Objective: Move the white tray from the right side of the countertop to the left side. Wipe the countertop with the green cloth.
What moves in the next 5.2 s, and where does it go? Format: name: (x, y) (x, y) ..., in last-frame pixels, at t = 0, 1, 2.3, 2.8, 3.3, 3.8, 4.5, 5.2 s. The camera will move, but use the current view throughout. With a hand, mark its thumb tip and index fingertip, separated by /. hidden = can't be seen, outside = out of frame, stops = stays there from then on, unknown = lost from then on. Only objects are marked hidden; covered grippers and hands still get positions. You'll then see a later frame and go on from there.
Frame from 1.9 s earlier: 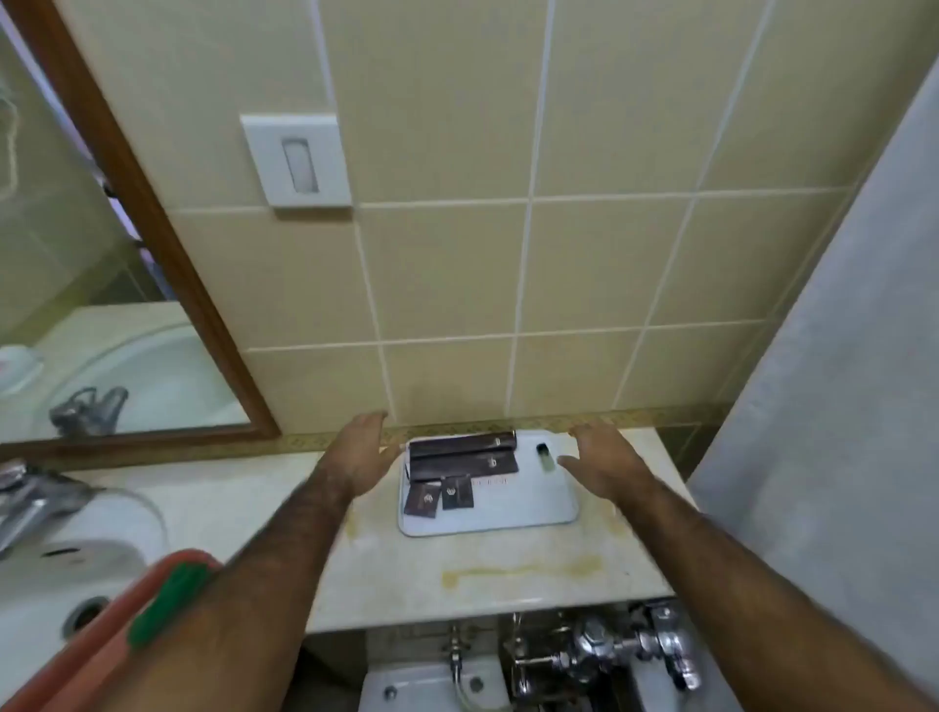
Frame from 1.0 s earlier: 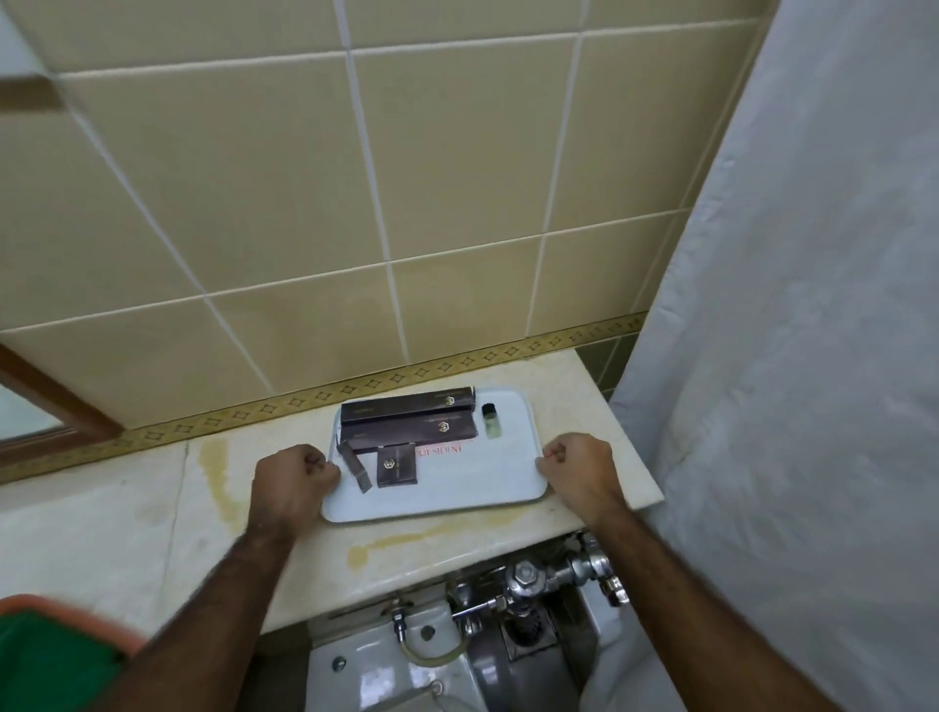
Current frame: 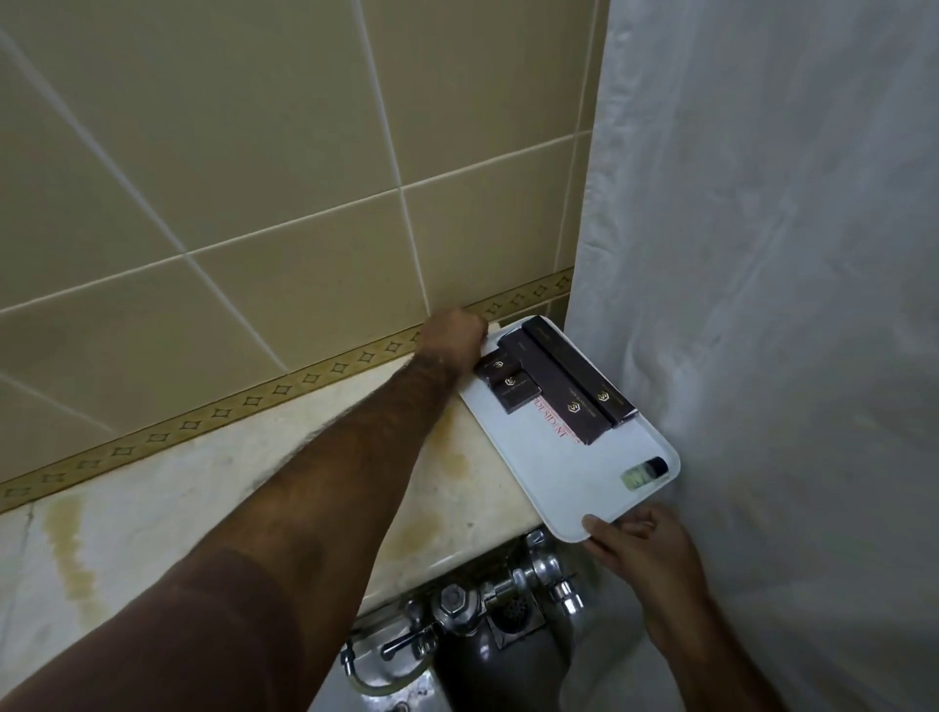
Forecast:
white tray with toiletries: (569, 429) (548, 395) stops
green cloth: outside outside outside (78, 617) (124, 546) (142, 556) (218, 574) (330, 520)
left hand: (471, 342)/(475, 341) (314, 405)/(284, 358) outside (34, 638)/(16, 600) (116, 528)/(95, 503) (132, 532)/(98, 516) (215, 574)/(184, 545) (119, 582)/(114, 543)
right hand: (594, 524)/(614, 514) (376, 425)/(412, 352) outside (133, 561)/(167, 526) (218, 511)/(264, 434) (226, 504)/(264, 434) (242, 487)/(260, 435) (240, 558)/(291, 485)

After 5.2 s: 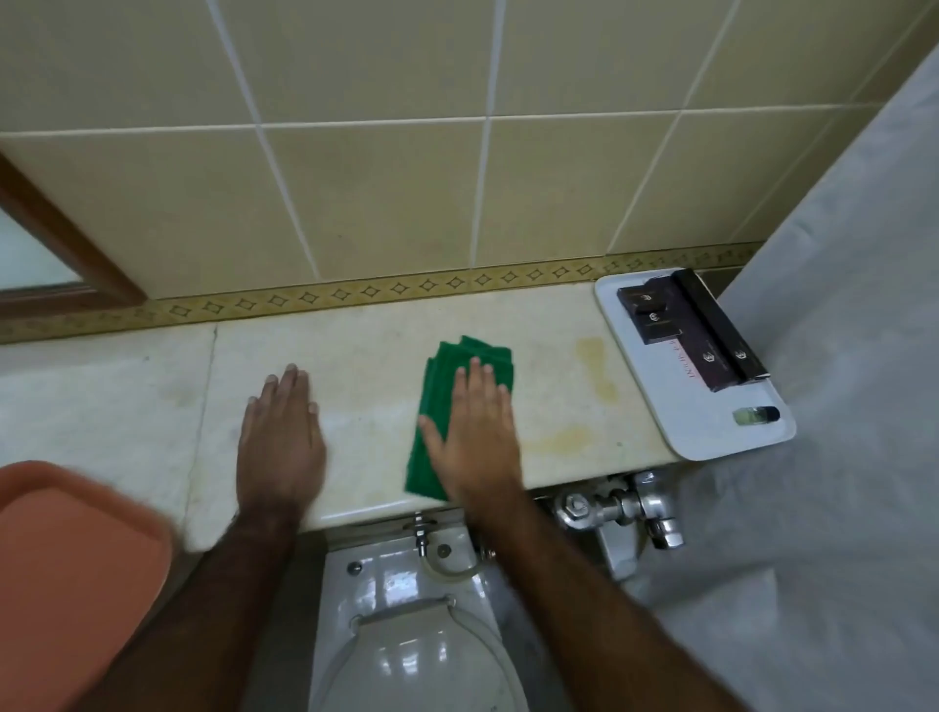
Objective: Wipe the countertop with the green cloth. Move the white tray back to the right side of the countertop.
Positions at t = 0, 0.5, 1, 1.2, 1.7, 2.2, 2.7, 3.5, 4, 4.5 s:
green cloth: (458, 415) (565, 391) (562, 399) (579, 427) (567, 417) (382, 453) (402, 456) (213, 414) (172, 426) (172, 426)
left hand: (309, 408)/(298, 376) (325, 400)/(298, 373) (330, 399)/(300, 374) (330, 399)/(300, 374) (327, 399)/(299, 374) (313, 394)/(298, 374) (366, 415)/(346, 418) (106, 412)/(64, 408) (520, 349)/(497, 286) (609, 297)/(596, 282)
right hand: (422, 416)/(465, 368) (539, 385)/(580, 354) (529, 399)/(571, 363) (541, 423)/(596, 399) (532, 410)/(580, 381) (362, 480)/(379, 423) (425, 510)/(442, 535) (260, 418)/(304, 422) (671, 407)/(677, 430) (697, 448)/(698, 478)

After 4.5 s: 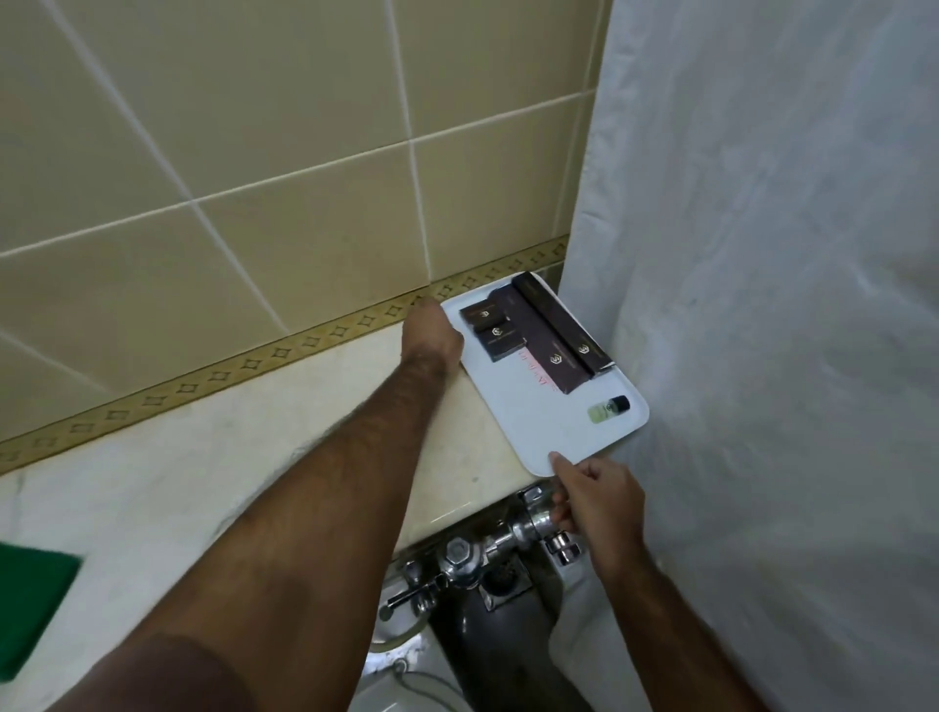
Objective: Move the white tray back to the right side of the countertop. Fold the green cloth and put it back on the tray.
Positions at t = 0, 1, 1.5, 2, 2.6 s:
white tray with toiletries: (543, 373) (248, 459) (258, 438) stops
green cloth: (26, 599) (26, 599) (26, 599) (58, 565) outside
left hand: (444, 325)/(433, 311) (96, 578)/(96, 576) (128, 548)/(122, 548) outside outside
right hand: (554, 460)/(560, 492) (365, 433)/(382, 455) (369, 413)/(385, 433) (12, 535)/(40, 512) outside

